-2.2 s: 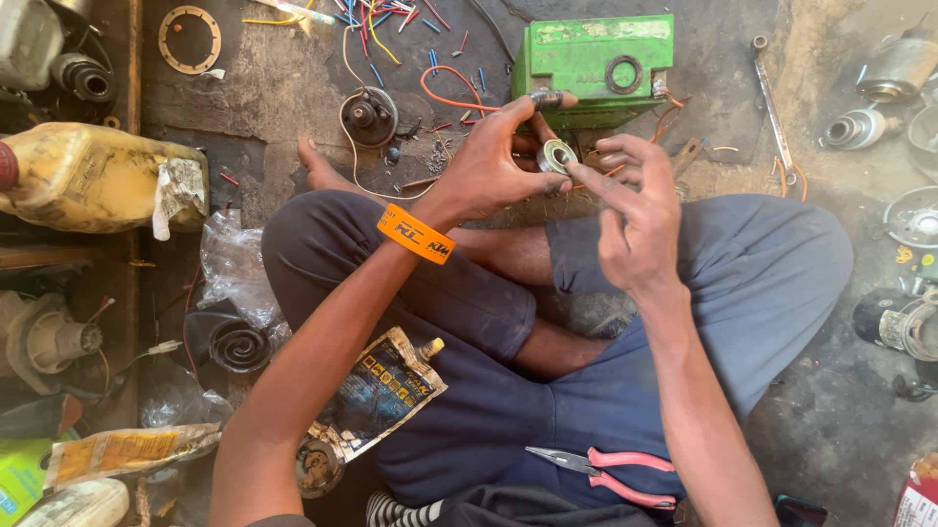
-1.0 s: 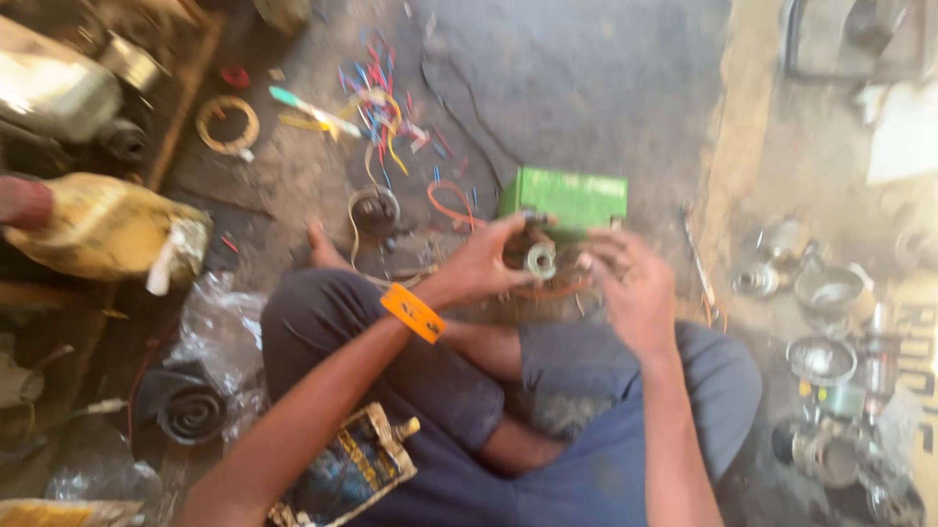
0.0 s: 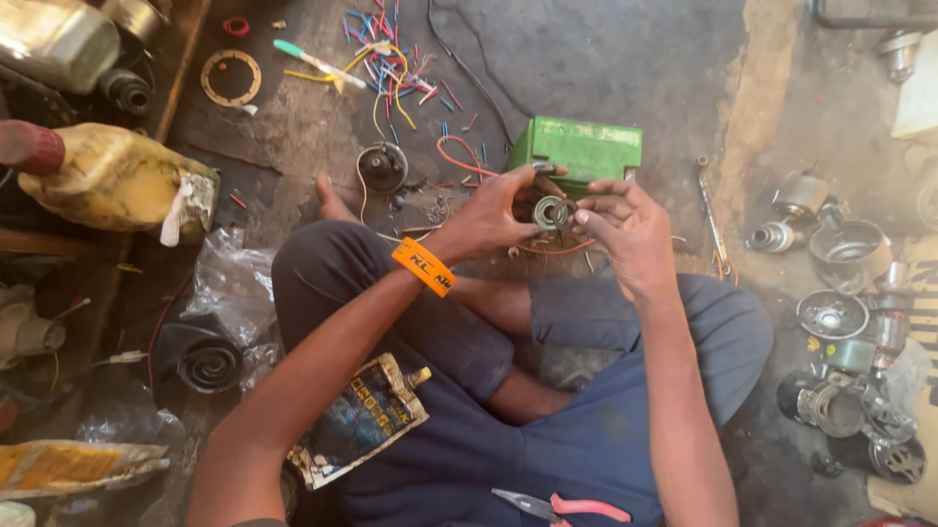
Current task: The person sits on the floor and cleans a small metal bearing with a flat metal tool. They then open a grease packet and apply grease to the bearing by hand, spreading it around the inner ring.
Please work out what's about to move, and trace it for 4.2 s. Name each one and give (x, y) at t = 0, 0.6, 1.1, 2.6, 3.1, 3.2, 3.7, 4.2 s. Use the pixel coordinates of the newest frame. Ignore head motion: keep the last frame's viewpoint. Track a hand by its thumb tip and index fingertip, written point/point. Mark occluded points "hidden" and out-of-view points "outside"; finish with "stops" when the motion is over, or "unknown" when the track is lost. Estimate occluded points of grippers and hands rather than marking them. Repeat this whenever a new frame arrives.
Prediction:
small metal bearing on a motor shaft: (550, 212) (551, 218) (563, 209) (553, 218) (556, 208) (554, 206) (531, 176) (527, 176)
left hand: (547, 233)/(563, 171) (556, 234)/(570, 175) (553, 214)/(558, 163) (544, 223)/(555, 159) (558, 230)/(568, 154) (557, 226)/(564, 153) (548, 198)/(547, 142) (535, 170)/(549, 156)
right hand: (582, 215)/(592, 187) (570, 218)/(578, 190) (578, 217)/(594, 192) (567, 219)/(588, 213) (577, 216)/(580, 212) (609, 213)/(607, 210) (632, 216)/(640, 209) (627, 229)/(656, 202)

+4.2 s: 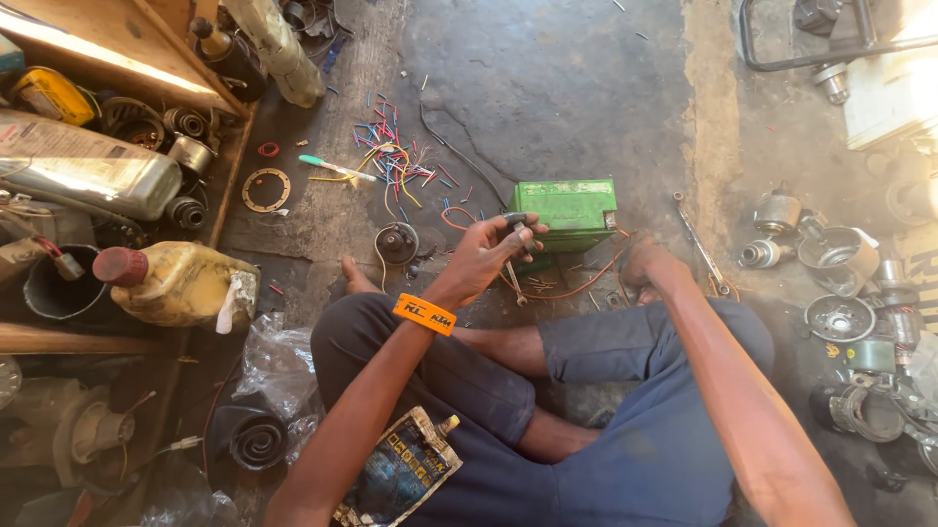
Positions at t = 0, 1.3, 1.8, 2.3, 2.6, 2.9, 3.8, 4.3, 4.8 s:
small metal bearing on a motor shaft: (520, 237) (509, 241) (512, 254) (515, 258) (518, 260) (521, 263) (518, 261) (526, 256) (535, 259)
black seal ring: hidden (510, 239) (514, 254) (517, 258) (517, 258) (518, 259) (519, 261) hidden hidden
flat dark blue metal tool: hidden (580, 248) (570, 250) (549, 260) (549, 262) (548, 264) (555, 266) (564, 267) (568, 274)
left hand: (525, 231)/(537, 219) (500, 214)/(535, 242) (507, 219)/(531, 264) (517, 226)/(531, 268) (525, 234)/(529, 273) (527, 239)/(526, 273) (519, 231)/(528, 278) (530, 250)/(541, 244) (533, 263)/(544, 244)
right hand: (632, 274)/(655, 246) (586, 274)/(578, 260) (571, 266)/(572, 253) (561, 273)/(550, 246) (561, 275)/(551, 252) (560, 277)/(550, 255) (561, 281)/(550, 258) (569, 281)/(559, 259) (578, 287)/(565, 256)

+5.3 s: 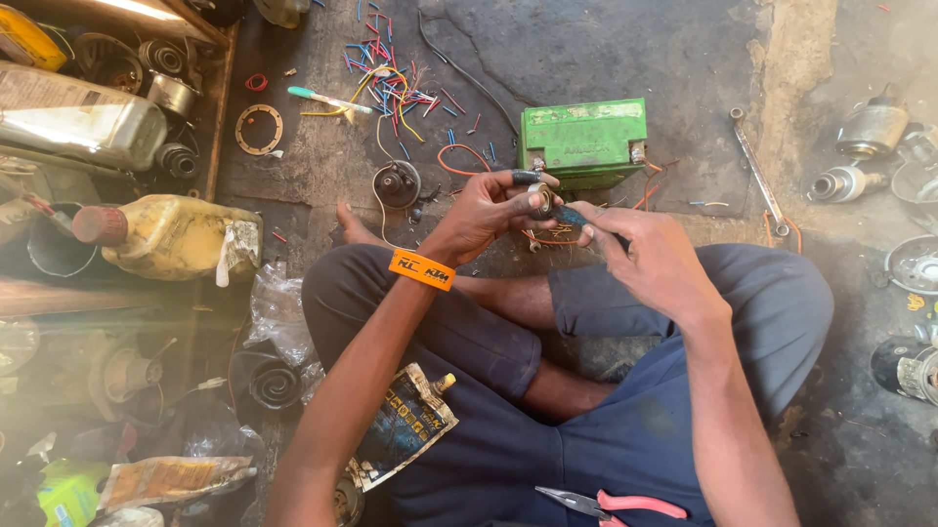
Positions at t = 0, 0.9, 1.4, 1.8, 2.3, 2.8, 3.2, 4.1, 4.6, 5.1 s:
small metal bearing on a motor shaft: (539, 201) (536, 217) (531, 220) (532, 219) (537, 228) (541, 229) (535, 227) (536, 234) (526, 223) (527, 227)
flat dark blue metal tool: (573, 218) (559, 230) (554, 231) (551, 230) (551, 235) (567, 221) (566, 222) (555, 226) (546, 230) (539, 242)
left hand: (537, 197)/(554, 185) (534, 189)/(547, 219) (533, 189)/(543, 218) (532, 189)/(542, 218) (537, 190)/(545, 220) (544, 195)/(543, 238) (537, 190)/(539, 238) (532, 187)/(523, 232) (521, 181)/(541, 229) (521, 186)/(517, 230)
right hand: (592, 232)/(572, 201) (571, 244)/(552, 207) (568, 243)/(549, 208) (565, 239)/(550, 212) (571, 242)/(551, 217) (579, 233)/(568, 203) (577, 232)/(565, 205) (574, 238)/(558, 214) (570, 246)/(548, 227) (561, 251)/(539, 231)

